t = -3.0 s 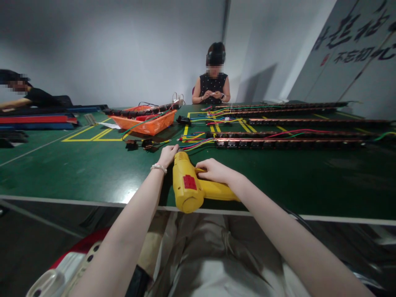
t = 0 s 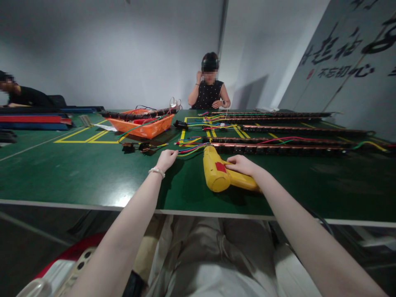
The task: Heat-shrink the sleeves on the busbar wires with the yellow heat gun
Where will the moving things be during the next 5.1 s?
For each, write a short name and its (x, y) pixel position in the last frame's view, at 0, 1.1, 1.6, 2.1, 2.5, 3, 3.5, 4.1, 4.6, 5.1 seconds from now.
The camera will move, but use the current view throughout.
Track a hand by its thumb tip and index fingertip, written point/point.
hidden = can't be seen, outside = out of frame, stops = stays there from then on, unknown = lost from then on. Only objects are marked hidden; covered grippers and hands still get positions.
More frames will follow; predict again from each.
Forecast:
yellow heat gun: (221, 172) (220, 172) (202, 178) (186, 185) (183, 186) (194, 184) (213, 172) (214, 172) (192, 184) (188, 187)
right hand: (224, 166)/(230, 170) (223, 167)/(226, 169) (206, 171)/(211, 172) (194, 176)/(196, 177) (193, 180)/(194, 178) (203, 178)/(206, 178) (220, 169)/(222, 170) (216, 169)/(220, 172) (199, 178)/(200, 179) (195, 180)/(199, 180)

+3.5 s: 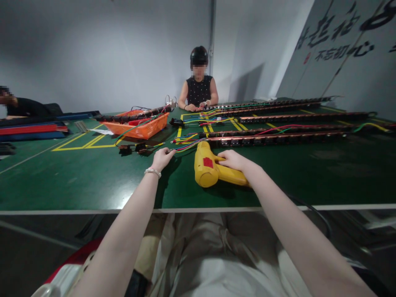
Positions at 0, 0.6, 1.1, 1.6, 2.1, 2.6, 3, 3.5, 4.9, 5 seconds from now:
yellow heat gun: (210, 167) (211, 167) (190, 181) (187, 185) (196, 180) (216, 166) (217, 167) (200, 179) (212, 165) (213, 165)
right hand: (218, 163)/(220, 165) (214, 164)/(218, 167) (197, 174)/(198, 176) (193, 177)/(197, 177) (199, 173)/(204, 173) (220, 161)/(222, 164) (221, 163)/(220, 165) (205, 170)/(205, 172) (218, 160)/(219, 164) (218, 161)/(218, 163)

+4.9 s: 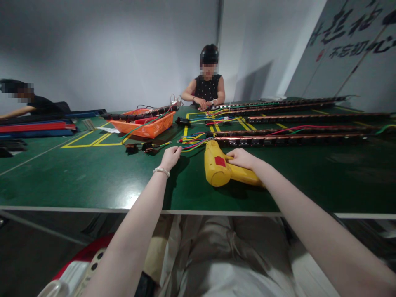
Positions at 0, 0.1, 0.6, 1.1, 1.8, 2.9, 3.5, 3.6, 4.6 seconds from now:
yellow heat gun: (221, 167) (221, 166) (217, 175) (203, 188) (208, 184) (218, 182) (201, 186) (203, 186) (228, 169)
right hand: (227, 162)/(228, 165) (227, 162)/(226, 164) (223, 168)/(224, 170) (208, 177)/(209, 177) (214, 174)/(218, 176) (221, 174)/(224, 176) (207, 177)/(212, 177) (209, 176)/(214, 177) (233, 164)/(233, 167)

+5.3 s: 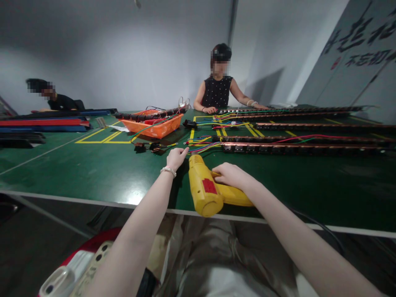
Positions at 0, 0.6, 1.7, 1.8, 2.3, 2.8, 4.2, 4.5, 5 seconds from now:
yellow heat gun: (208, 188) (203, 189) (231, 173) (231, 173) (222, 176) (197, 186) (202, 184) (218, 179) (235, 173)
right hand: (216, 179)/(217, 181) (211, 180)/(213, 182) (235, 170)/(233, 170) (235, 170)/(233, 170) (229, 172)/(226, 172) (204, 179)/(201, 177) (197, 159)/(197, 161) (212, 156)/(209, 154) (230, 151)/(225, 151)

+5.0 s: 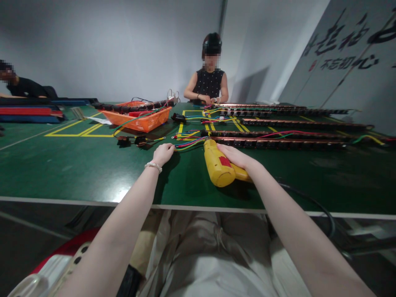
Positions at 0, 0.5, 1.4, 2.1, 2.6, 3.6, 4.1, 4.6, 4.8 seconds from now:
yellow heat gun: (222, 166) (218, 172) (195, 182) (220, 166) (221, 167) (188, 187) (186, 187) (213, 167) (218, 167)
right hand: (217, 144)/(213, 145) (211, 149)/(207, 149) (188, 159)/(184, 155) (215, 146)/(211, 146) (216, 146)/(212, 148) (183, 161)/(182, 160) (182, 163)/(181, 161) (211, 147)/(208, 147) (217, 146)/(213, 146)

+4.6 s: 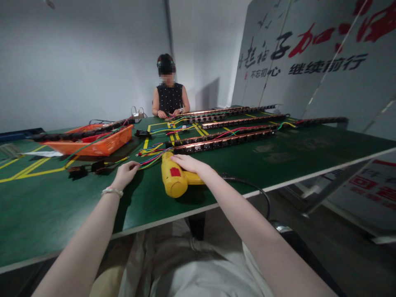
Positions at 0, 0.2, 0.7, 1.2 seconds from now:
yellow heat gun: (176, 175) (181, 173) (182, 172) (169, 191)
right hand: (169, 157)/(170, 157) (175, 155)/(175, 155) (174, 154)/(175, 156) (156, 170)/(157, 167)

